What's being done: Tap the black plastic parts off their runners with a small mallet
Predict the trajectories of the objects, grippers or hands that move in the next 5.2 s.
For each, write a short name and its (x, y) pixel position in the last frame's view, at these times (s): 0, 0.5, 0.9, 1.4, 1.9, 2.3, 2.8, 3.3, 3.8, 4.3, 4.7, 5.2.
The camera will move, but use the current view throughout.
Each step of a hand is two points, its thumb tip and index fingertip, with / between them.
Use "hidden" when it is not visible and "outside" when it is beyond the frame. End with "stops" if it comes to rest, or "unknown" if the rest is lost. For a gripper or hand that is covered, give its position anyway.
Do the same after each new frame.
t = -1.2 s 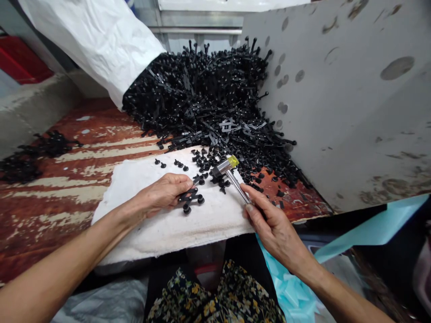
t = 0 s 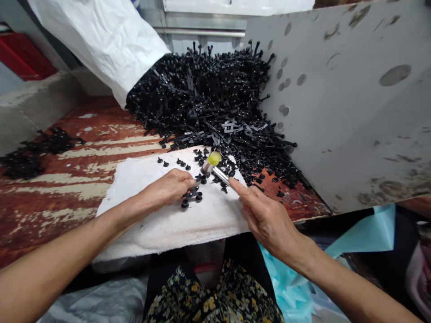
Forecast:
small yellow-tipped mallet: (228, 181) (233, 171) (238, 170) (223, 192) (224, 193) (225, 190) (237, 195) (234, 192) (245, 192) (246, 192) (246, 192) (245, 196)
black four-armed plastic part: (189, 193) (189, 192) (189, 194) (201, 219) (190, 211) (170, 199) (178, 198) (177, 199) (191, 194) (192, 194) (192, 195) (189, 192)
left hand: (193, 185)/(188, 191) (194, 184)/(186, 192) (193, 185)/(185, 192) (212, 204)/(195, 216) (193, 181)/(189, 192) (189, 187)/(177, 201) (191, 189)/(182, 200) (191, 189)/(179, 203) (205, 184)/(192, 198) (207, 185)/(194, 199) (207, 186)/(193, 200) (206, 187)/(190, 197)
right hand: (248, 202)/(229, 179) (253, 200)/(235, 170) (253, 200)/(234, 170) (218, 202)/(222, 204) (213, 199)/(218, 205) (226, 194)/(219, 192) (247, 204)/(233, 191) (245, 201)/(232, 191) (249, 199)/(239, 191) (250, 199)/(241, 192) (251, 199)/(242, 192) (250, 202)/(239, 188)

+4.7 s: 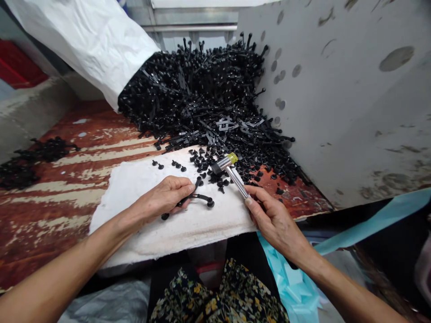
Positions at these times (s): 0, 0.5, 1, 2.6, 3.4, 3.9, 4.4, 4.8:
small yellow-tipped mallet: (243, 191) (242, 196) (229, 176) (247, 185) (254, 200) (249, 216) (241, 221) (250, 199)
black four-armed plastic part: hidden hidden hidden hidden (183, 184) (209, 207) (215, 216) (171, 205)
right hand: (248, 199)/(239, 192) (247, 202)/(236, 188) (251, 200)/(228, 175) (243, 188)/(243, 186) (242, 197)/(241, 199) (232, 214)/(237, 219) (229, 224)/(233, 230) (257, 209)/(246, 197)

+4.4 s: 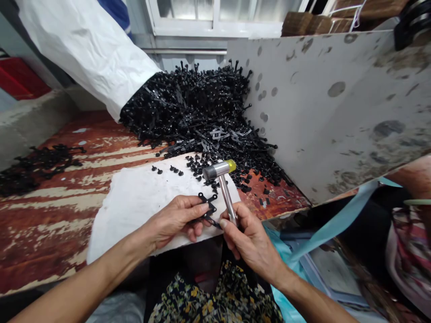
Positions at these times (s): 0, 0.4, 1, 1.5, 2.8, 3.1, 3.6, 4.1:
small yellow-tipped mallet: (232, 214) (239, 197) (231, 193) (231, 215) (235, 212) (235, 212) (234, 212) (229, 198)
black four-armed plastic part: (209, 210) (171, 203) (166, 205) (166, 207) (182, 209) (179, 209) stops
left hand: (215, 204)/(207, 219) (184, 199)/(177, 206) (181, 194)/(171, 207) (182, 196)/(173, 207) (200, 200)/(188, 213) (198, 203)/(186, 215) stops
right hand: (222, 216)/(225, 222) (245, 205)/(237, 196) (236, 203)/(227, 194) (237, 221)/(227, 210) (238, 220)/(230, 211) (238, 220)/(230, 212) (238, 220)/(229, 209) (241, 214)/(222, 191)

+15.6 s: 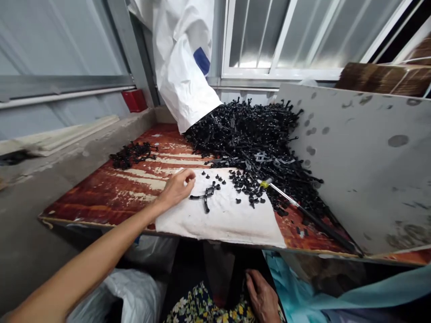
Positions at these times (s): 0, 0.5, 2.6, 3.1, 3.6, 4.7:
black four-armed plastic part: (205, 196) (207, 196) hidden hidden (216, 188) (214, 182)
left hand: (191, 179)/(194, 180) (211, 185)/(207, 189) unknown
right hand: (248, 273)/(242, 274) (296, 254)/(288, 248) unknown

